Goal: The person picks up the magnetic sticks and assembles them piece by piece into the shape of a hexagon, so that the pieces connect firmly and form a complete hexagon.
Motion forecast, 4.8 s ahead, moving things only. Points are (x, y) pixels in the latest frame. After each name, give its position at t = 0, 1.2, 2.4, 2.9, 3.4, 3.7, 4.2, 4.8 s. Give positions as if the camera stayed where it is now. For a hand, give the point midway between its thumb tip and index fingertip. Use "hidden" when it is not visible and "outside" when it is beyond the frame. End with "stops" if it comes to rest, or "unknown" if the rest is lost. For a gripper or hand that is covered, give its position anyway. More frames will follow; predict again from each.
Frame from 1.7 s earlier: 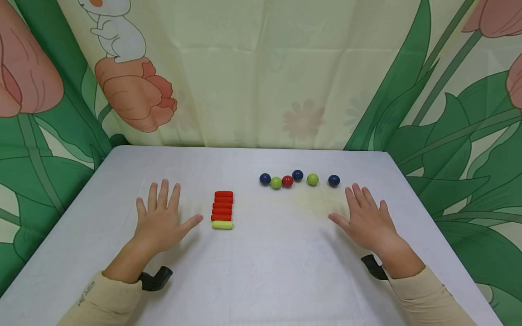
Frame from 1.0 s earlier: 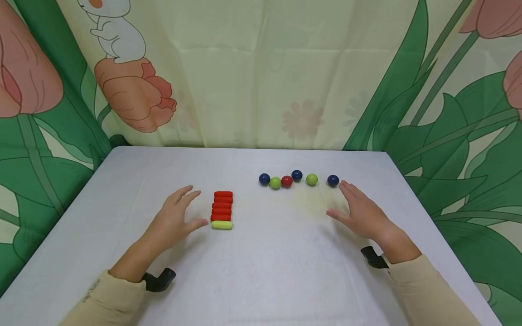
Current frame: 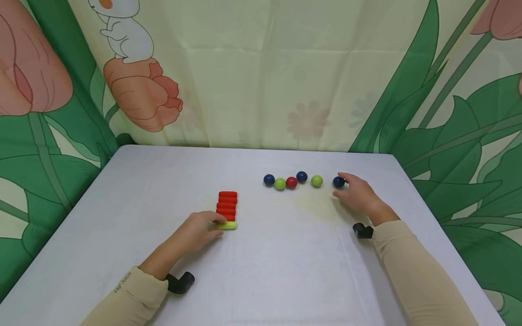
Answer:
lime green magnetic stick: (227, 225) (250, 236) (292, 224) (303, 218) (307, 219) (309, 220) (314, 221) (317, 220)
dark blue magnetic ball: (338, 182) (335, 206) (326, 222) (325, 223) (323, 224) (323, 223) (330, 223) (334, 222)
left hand: (225, 230) (251, 239) (293, 224) (304, 218) (307, 217) (309, 219) (311, 215) (270, 199)
right hand: (339, 183) (338, 205) (328, 224) (326, 224) (326, 224) (325, 223) (324, 223) (329, 224)

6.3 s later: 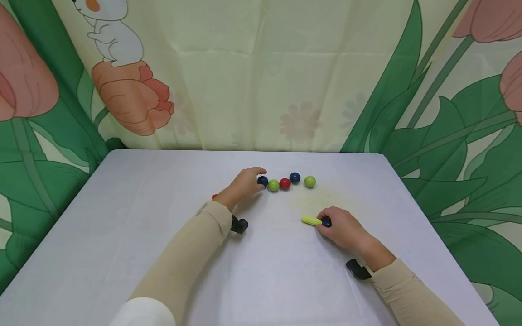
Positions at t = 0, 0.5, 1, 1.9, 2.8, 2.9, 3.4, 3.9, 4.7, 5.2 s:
dark blue magnetic ball: (263, 182) (263, 181) (260, 185) (276, 208) (295, 214) (296, 215) (298, 215) (301, 215) stops
left hand: (268, 180) (268, 180) (264, 184) (282, 210) (301, 216) (302, 216) (305, 216) (293, 212) (231, 221) (219, 225)

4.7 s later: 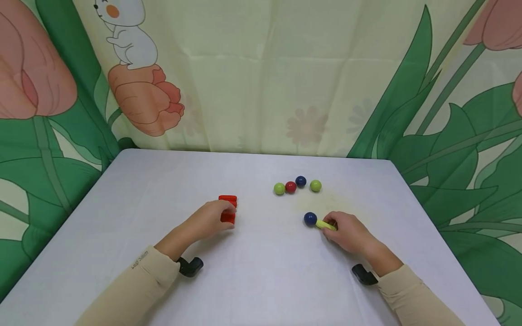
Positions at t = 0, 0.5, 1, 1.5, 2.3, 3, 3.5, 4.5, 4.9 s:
red magnetic stick: (228, 220) (225, 222) (227, 228) (249, 222) (288, 212) (297, 214) (296, 214) (303, 210) (301, 212)
left hand: (236, 222) (225, 226) (229, 231) (253, 225) (291, 213) (298, 215) (290, 201) (284, 188) (283, 192)

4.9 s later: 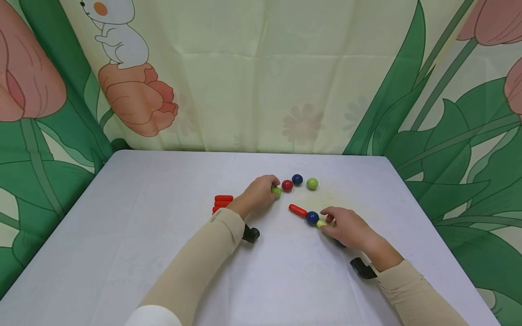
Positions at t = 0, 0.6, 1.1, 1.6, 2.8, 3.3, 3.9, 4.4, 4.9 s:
lime green magnetic stick: (323, 225) (324, 225) (324, 225) (325, 226) (332, 234) (332, 233) (334, 236) stops
dark blue magnetic ball: (312, 218) (312, 218) (313, 218) (314, 219) (326, 217) (325, 212) (328, 215) stops
red magnetic stick: (298, 210) (297, 211) (298, 211) (299, 212) (309, 212) (310, 212) (313, 215) stops
lime green magnetic ball: (276, 192) (279, 202) (282, 203) (284, 207) (294, 209) (294, 208) (298, 210) stops
red magnetic stick: (221, 216) (221, 216) (221, 216) (221, 216) (221, 216) (221, 216) (223, 216) (226, 224) (258, 218)
left hand: (280, 191) (285, 201) (288, 202) (290, 206) (285, 201) (243, 200) (224, 217) (228, 225) (261, 219)

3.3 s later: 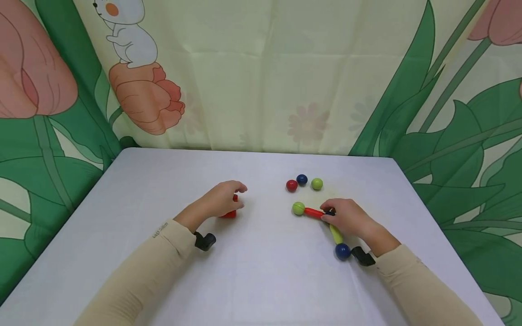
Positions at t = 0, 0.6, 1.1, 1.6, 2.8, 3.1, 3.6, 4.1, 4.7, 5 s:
lime green magnetic stick: (336, 234) (339, 237) (340, 239) (341, 240) stops
dark blue magnetic ball: (343, 251) (345, 255) (346, 256) (347, 257) stops
dark blue magnetic ball: (329, 213) (333, 216) (334, 217) (335, 219) stops
red magnetic stick: (228, 215) (227, 214) (230, 222) (262, 216) (289, 205) stops
red magnetic ball: (291, 186) (291, 186) (291, 186) (291, 186) (291, 186) (291, 186) (291, 186) (292, 187) (282, 191) (279, 194)
left hand: (247, 199) (228, 215) (232, 223) (265, 218) (292, 206) (294, 204) (295, 183) (297, 186) (287, 191) (283, 196)

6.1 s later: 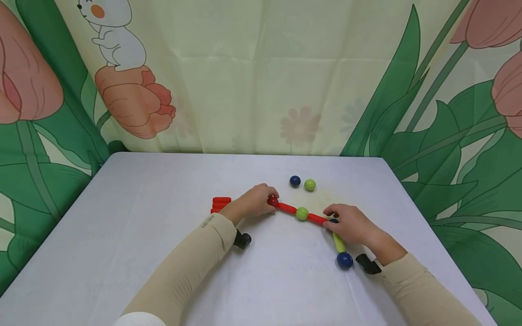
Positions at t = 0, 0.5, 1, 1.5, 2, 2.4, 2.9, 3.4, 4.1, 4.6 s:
lime green magnetic stick: (338, 243) (338, 243) (331, 250) (335, 253) (335, 257) stops
dark blue magnetic ball: (344, 261) (344, 261) (328, 267) (330, 270) (327, 274) stops
dark blue magnetic ball: (333, 222) (334, 228) (335, 234) (339, 238) (342, 244) stops
red magnetic stick: (317, 219) (314, 216) (323, 224) (327, 228) (332, 232) stops
lime green magnetic ball: (302, 214) (302, 215) (309, 210) (314, 214) (320, 216) stops
red magnetic stick: (287, 208) (287, 208) (294, 208) (299, 210) (305, 211) stops
red magnetic ball: (273, 202) (273, 202) (279, 205) (284, 207) (289, 207) stops
red magnetic stick: (215, 211) (215, 211) (215, 211) (215, 211) (215, 211) (218, 212) (221, 212) (221, 217) (244, 211) (263, 206)
left hand: (279, 206) (280, 206) (285, 208) (288, 209) (278, 206) (243, 205) (221, 214) (223, 219) (245, 212) (266, 206)
right hand: (326, 220) (312, 214) (316, 214) (317, 214) (323, 219) stops

